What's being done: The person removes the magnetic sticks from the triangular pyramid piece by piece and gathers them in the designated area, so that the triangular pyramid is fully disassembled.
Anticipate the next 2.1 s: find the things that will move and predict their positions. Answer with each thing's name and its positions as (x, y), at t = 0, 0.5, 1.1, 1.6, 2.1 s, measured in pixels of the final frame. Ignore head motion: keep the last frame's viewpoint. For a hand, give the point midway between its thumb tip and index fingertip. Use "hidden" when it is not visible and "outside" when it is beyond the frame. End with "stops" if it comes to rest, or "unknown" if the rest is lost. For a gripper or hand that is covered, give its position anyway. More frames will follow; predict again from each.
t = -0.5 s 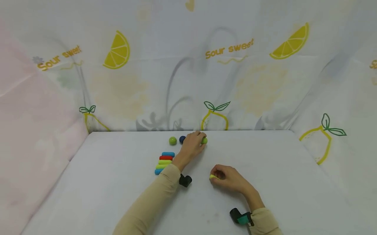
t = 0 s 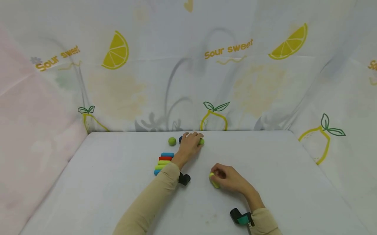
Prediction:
yellow-green magnetic stick: (214, 180) (210, 176) (203, 175) (190, 175) hidden
left hand: (199, 142) (201, 153) (197, 177) (185, 177) unknown

